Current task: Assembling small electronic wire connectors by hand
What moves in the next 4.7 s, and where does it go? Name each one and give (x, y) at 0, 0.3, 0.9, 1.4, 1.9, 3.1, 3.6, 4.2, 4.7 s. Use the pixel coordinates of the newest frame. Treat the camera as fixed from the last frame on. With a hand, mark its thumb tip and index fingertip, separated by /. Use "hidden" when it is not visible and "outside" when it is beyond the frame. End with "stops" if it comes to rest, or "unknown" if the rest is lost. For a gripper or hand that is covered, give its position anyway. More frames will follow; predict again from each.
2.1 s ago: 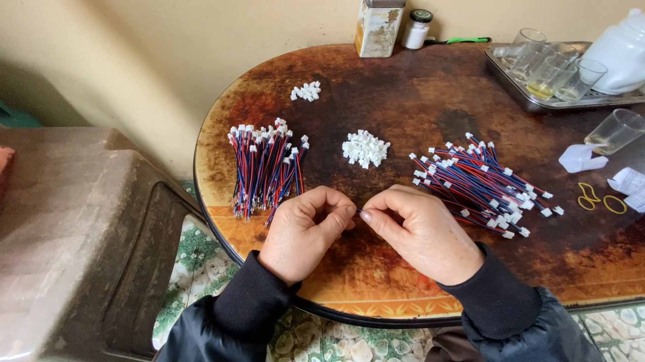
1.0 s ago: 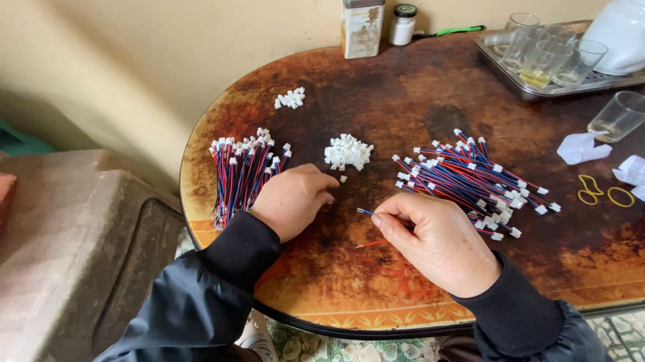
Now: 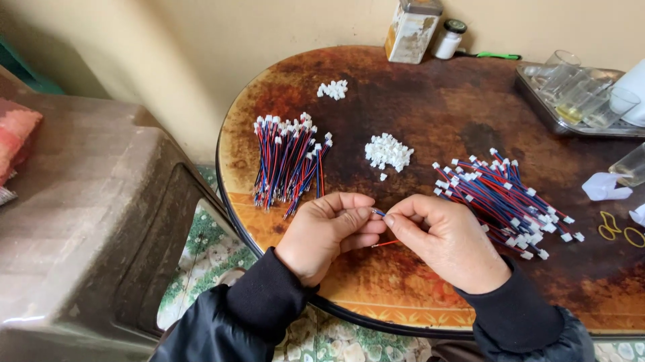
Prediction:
red, blue and black wire lead: (384, 221) (385, 221) (386, 221) (389, 222) (396, 227) (385, 213) (384, 211) (380, 212) (461, 217)
small white connector housing: (372, 210) (367, 209) (369, 213) (372, 215) (374, 218) (366, 212) (366, 211) (369, 211) (433, 206)
left hand: (367, 208)/(372, 205) (362, 208)/(364, 203) (365, 212)/(368, 207) (366, 214)/(369, 210) (369, 216)/(373, 214) (361, 214)/(366, 204) (362, 213)/(365, 204) (365, 213)/(369, 205) (302, 156)/(306, 150)
right hand: (391, 220)/(387, 222) (393, 222)/(389, 226) (390, 220)/(387, 229) (391, 218)/(392, 230) (387, 216)/(388, 227) (389, 222)/(389, 217) (389, 214)/(396, 226) (385, 210)/(388, 223) (462, 188)/(468, 182)

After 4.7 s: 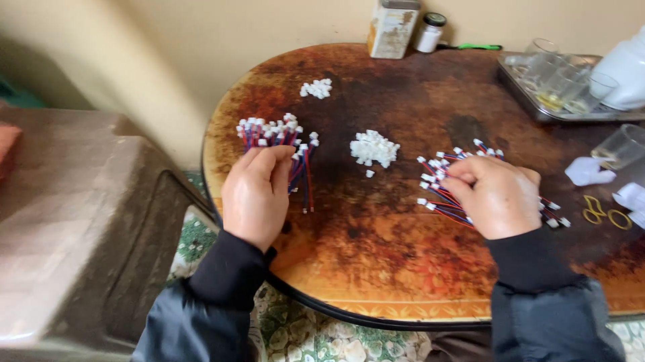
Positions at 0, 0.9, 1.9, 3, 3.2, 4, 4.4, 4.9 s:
red, blue and black wire lead: (307, 183) (308, 166) (370, 196) (368, 206) (364, 209) (388, 205) (402, 203) (406, 214)
left hand: (286, 158)/(290, 152) (305, 185)/(293, 183) (366, 203)/(370, 206) (344, 201)/(350, 206) (355, 209)/(355, 207) (333, 200)/(334, 195) (334, 174)/(335, 167) (367, 184)/(368, 171)
right hand: (448, 182)/(454, 175) (319, 151)/(323, 145) (376, 208)/(371, 194) (382, 206)/(375, 210) (377, 207)/(372, 212) (363, 207)/(362, 202) (392, 202)/(388, 208) (401, 211)/(404, 220)

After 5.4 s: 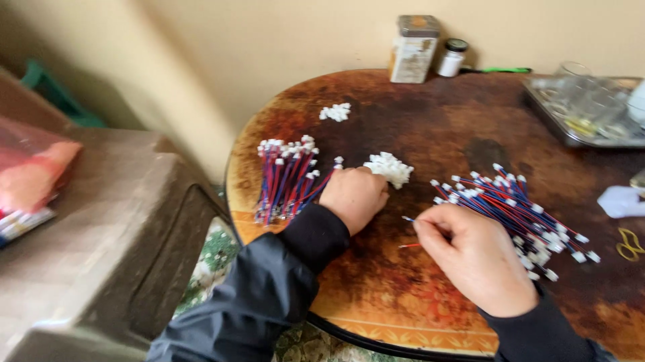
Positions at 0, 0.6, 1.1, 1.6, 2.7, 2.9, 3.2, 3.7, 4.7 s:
red, blue and black wire lead: (415, 231) (387, 233) (388, 234) (387, 236) (391, 239) (391, 240) (386, 236) stops
small white connector housing: (375, 204) (367, 219) (378, 226) (374, 228) (377, 231) (376, 230) (376, 228) (378, 231) hidden
left hand: (383, 191)/(373, 191) (361, 216)/(373, 214) (369, 226)/(378, 225) (369, 229)/(379, 227) (372, 231)/(381, 230) (373, 230)/(380, 227) (370, 227)/(378, 223) (373, 228)/(380, 225) (377, 230)/(380, 230)
right hand: (422, 228)/(420, 235) (395, 230)/(392, 240) (394, 230)/(392, 239) (397, 235)/(395, 242) (397, 236)/(396, 240) (398, 239)/(395, 245) (394, 234)/(393, 245) (397, 239)/(401, 247) (392, 232)/(393, 240)

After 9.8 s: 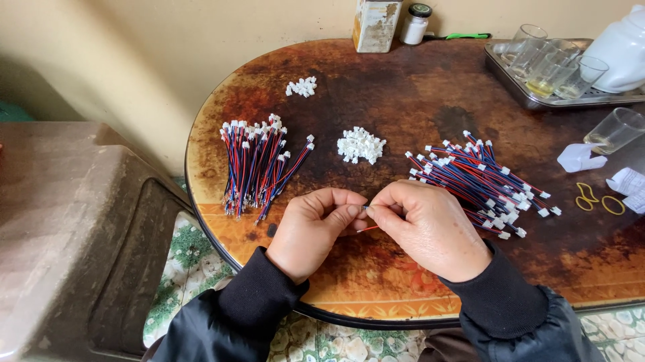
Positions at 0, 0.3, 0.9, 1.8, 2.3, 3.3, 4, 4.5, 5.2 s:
red, blue and black wire lead: (370, 215) (379, 212) (367, 209) (370, 209) (366, 207) (359, 205) (365, 209) stops
left hand: (359, 205)/(366, 203) (330, 183)/(337, 180) (356, 202)/(361, 206) (352, 202)/(357, 211) (356, 202)/(360, 210) (349, 195)/(356, 204) (349, 198)/(357, 197) (355, 203)/(361, 201) (355, 203)/(361, 202)
right hand: (373, 211)/(374, 216) (384, 206)/(380, 212) (374, 206)/(370, 212) (377, 206)/(374, 207) (375, 210)/(373, 211) (362, 204)/(361, 207) (372, 205)/(372, 214) stops

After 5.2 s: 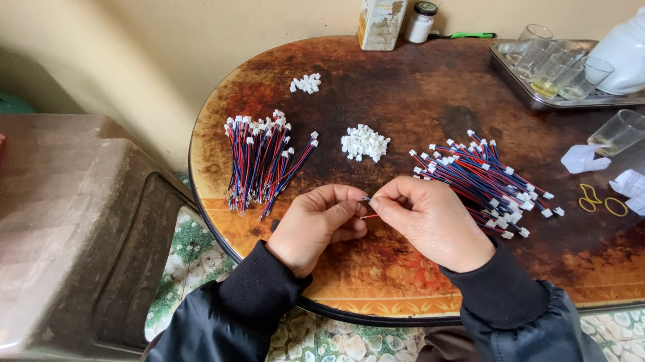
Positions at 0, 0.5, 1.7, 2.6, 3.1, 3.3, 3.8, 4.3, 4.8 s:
left hand: (359, 201)/(365, 199) (361, 199)/(367, 205) (358, 198)/(363, 202) (365, 199)/(366, 200) (364, 198)/(367, 199) (361, 197)/(365, 197) (361, 196)/(366, 196) (350, 189)/(353, 189) (351, 194)/(357, 191)

